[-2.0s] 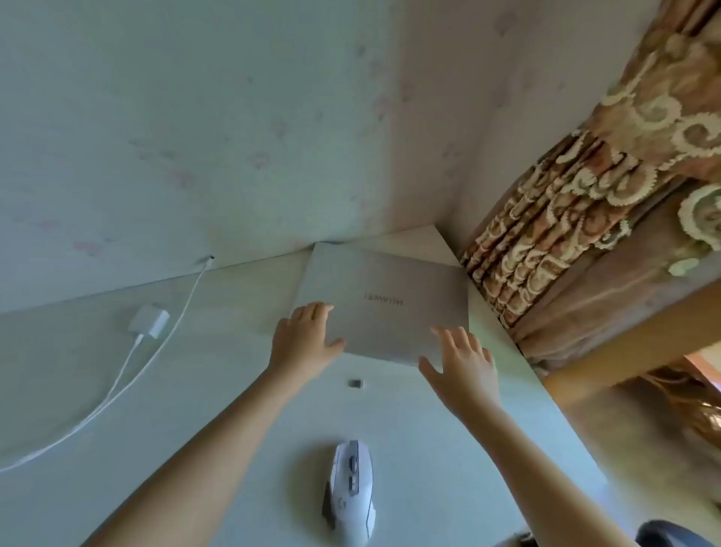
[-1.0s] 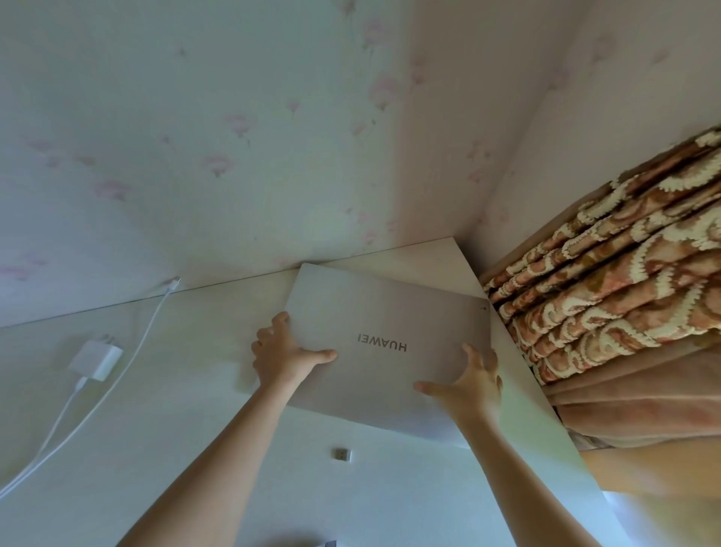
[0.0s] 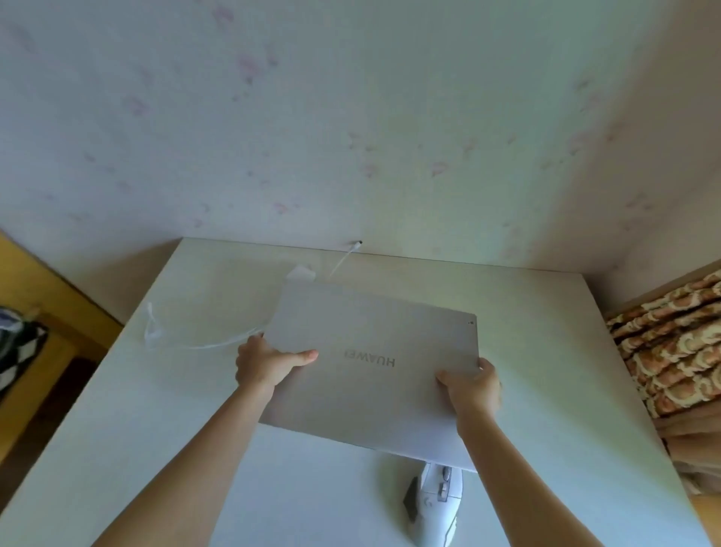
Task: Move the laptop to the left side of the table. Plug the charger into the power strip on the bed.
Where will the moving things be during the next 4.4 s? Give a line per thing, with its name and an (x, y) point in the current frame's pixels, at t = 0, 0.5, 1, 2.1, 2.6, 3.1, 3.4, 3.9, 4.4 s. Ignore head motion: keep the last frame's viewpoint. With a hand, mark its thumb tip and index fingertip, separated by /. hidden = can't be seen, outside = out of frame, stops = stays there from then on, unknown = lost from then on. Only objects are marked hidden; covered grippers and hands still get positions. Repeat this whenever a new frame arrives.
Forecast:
silver Huawei laptop: (371, 368) (268, 429) (262, 452) (272, 443) stops
white charger with cable: (300, 274) (300, 274) (300, 274) (300, 274) (300, 274) (279, 312) (268, 298) (183, 312) outside
left hand: (317, 353)/(276, 338) (164, 434)/(131, 423) (146, 463)/(103, 454) (193, 430)/(174, 391) (267, 322)/(255, 313) (273, 303)/(273, 311) (262, 281)/(260, 297) (161, 299)/(147, 325) outside
right hand: (437, 373)/(473, 359) (307, 441)/(351, 423) (278, 465)/(316, 450) (236, 460)/(282, 422) (275, 344)/(286, 321) (286, 324)/(300, 305) (271, 281)/(259, 291) (175, 291)/(161, 283) outside

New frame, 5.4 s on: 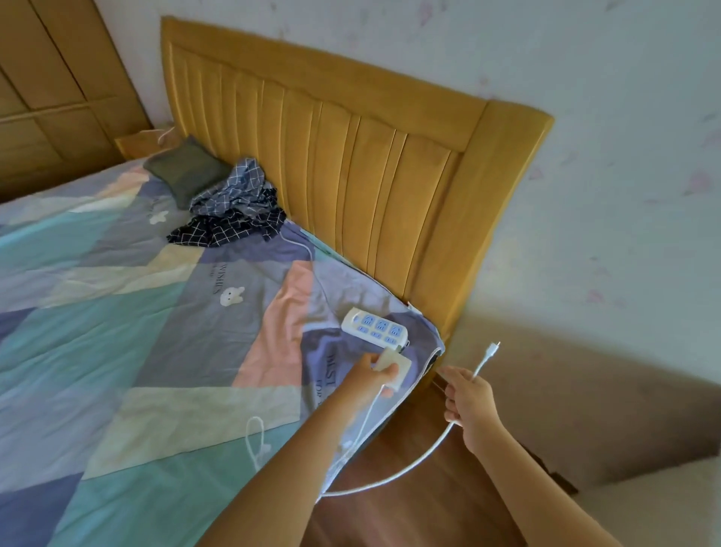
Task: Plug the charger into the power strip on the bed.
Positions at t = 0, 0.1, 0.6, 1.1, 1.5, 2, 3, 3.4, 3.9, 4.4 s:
white charger with cable: (390, 370) (390, 367) (382, 353) (379, 352) (377, 354) (389, 352) (390, 355) (386, 353) stops
left hand: (395, 365)/(386, 360) (393, 356)/(387, 353) (387, 349)/(378, 338) (380, 346)/(380, 330) (379, 343)/(379, 330) (393, 338)/(388, 328) (393, 340)/(392, 335) (394, 342)/(391, 337) (391, 343)/(381, 341) (389, 344)/(387, 342)
right hand: (443, 370)/(439, 375) (434, 358)/(428, 367) (427, 333)/(418, 344) (410, 344)/(406, 349) (415, 341)/(409, 353) (421, 339)/(415, 353) (421, 350)/(421, 348) (423, 342)/(415, 356) (426, 332)/(417, 343) (420, 343)/(411, 355)

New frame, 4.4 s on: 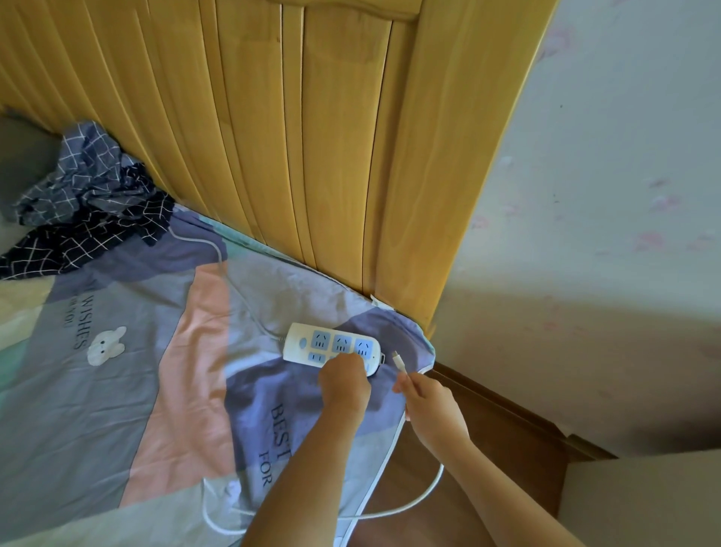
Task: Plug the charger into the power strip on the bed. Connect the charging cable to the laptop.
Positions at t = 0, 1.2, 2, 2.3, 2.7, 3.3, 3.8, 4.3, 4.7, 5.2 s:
white charger with cable: (349, 370) outside outside outside outside outside outside outside outside outside
left hand: (356, 369)/(352, 365) outside unknown
right hand: (403, 370)/(392, 389) outside unknown

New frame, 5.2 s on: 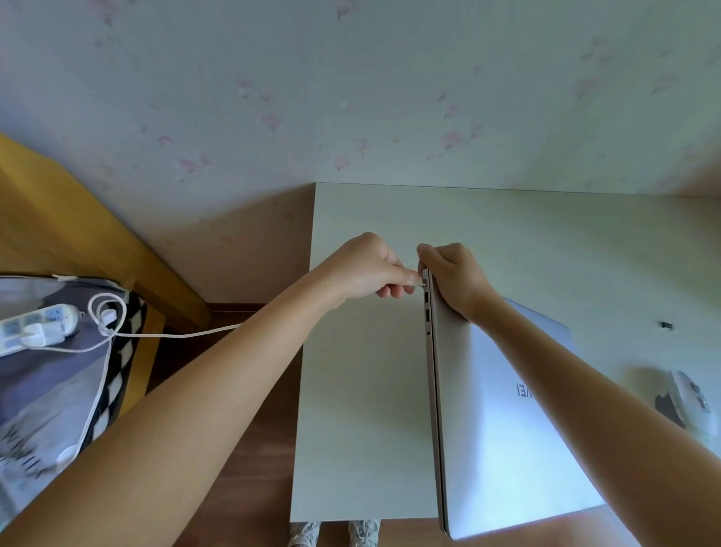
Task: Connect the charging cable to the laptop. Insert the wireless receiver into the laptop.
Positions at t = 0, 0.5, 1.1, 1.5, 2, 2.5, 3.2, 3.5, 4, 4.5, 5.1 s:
silver Huawei laptop: (509, 400) (493, 405) (487, 411) (480, 410) stops
white charger with cable: (117, 334) (111, 340) (155, 337) (159, 329) (171, 322) (355, 350) stops
small USB wireless receiver: (667, 326) (667, 326) (667, 326) (667, 326) (667, 326) (667, 326) (667, 326) (667, 326) (667, 326) (653, 334) (635, 346)
left hand: (418, 274)/(408, 288) (399, 289)/(391, 302) (365, 330)/(366, 328) (351, 334)/(358, 326) (346, 325)/(361, 325) (391, 337)/(394, 301) (542, 386)/(550, 334) (663, 384)/(664, 331) (704, 373)/(694, 330) (655, 330)/(650, 302) (582, 332)/(569, 312)
right hand: (421, 246)/(428, 282) (404, 260)/(419, 291) (373, 303)/(387, 325) (368, 322)/(371, 334) (372, 324)/(371, 318) (410, 356)/(412, 324) (602, 436)/(613, 391) outside outside (687, 343)/(664, 322) (641, 348)/(627, 344)

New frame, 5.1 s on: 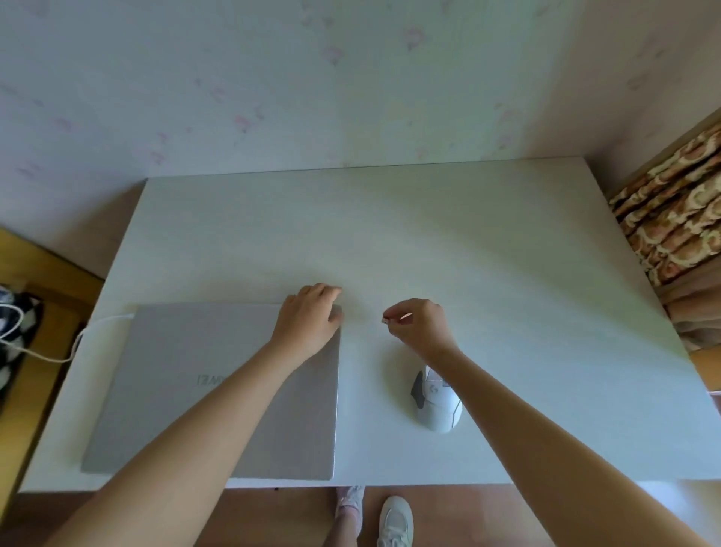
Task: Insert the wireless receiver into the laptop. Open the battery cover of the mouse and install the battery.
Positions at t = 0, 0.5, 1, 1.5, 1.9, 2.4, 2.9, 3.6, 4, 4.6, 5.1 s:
silver Huawei laptop: (220, 387) (222, 390) (225, 384) (193, 374) (184, 374) (182, 373) (183, 390) (198, 392) (194, 382) (160, 378) (160, 378)
small USB wireless receiver: (385, 320) (354, 322) (328, 295) (287, 284) (285, 283) (291, 289) (320, 329) stops
white and grey wireless mouse: (437, 399) (437, 399) (437, 399) (437, 399) (437, 399) (437, 399) (437, 399) (437, 399) (437, 399) (437, 399) (439, 379)
left hand: (338, 308)/(338, 289) (343, 298)/(332, 311) (319, 252)/(316, 289) (288, 223)/(291, 267) (285, 219)/(290, 262) (294, 225)/(295, 270) (333, 268)/(313, 302) (341, 309)/(326, 319) (325, 287)/(318, 297) (340, 321)/(335, 289) (386, 372)/(378, 325)
right hand: (397, 323)/(383, 318) (360, 328)/(355, 318) (331, 292)/(332, 284) (291, 279)/(291, 268) (288, 279)/(291, 268) (291, 287)/(298, 277) (325, 304)/(331, 292) (360, 347)/(370, 304) (343, 352)/(350, 309) (346, 357)/(352, 312) (422, 380)/(425, 358)

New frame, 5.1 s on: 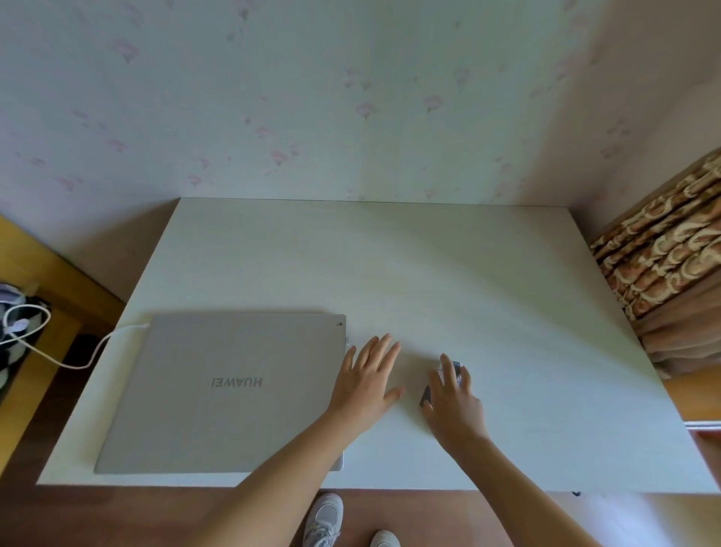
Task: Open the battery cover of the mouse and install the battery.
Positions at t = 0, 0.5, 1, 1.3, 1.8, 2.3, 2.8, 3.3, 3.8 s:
white and grey wireless mouse: (446, 392) (392, 381) (304, 204) (284, 125) (290, 82) (286, 85) (292, 84) (327, 184) (373, 323)
left hand: (400, 382)/(394, 339) (351, 361)/(342, 322) (320, 228)/(288, 145) (319, 193)/(279, 39) (329, 163)/outside (322, 155)/(296, 12) (328, 146)/(305, 13) (370, 244)/(327, 132) (383, 371)/(374, 293)
right hand: (432, 391)/(434, 372) (387, 376)/(374, 360) (307, 181)/(319, 162) (319, 105)/(289, 88) (322, 54)/(295, 39) (297, 87)/(283, 35) (307, 83)/(294, 38) (320, 176)/(325, 146) (369, 335)/(376, 309)

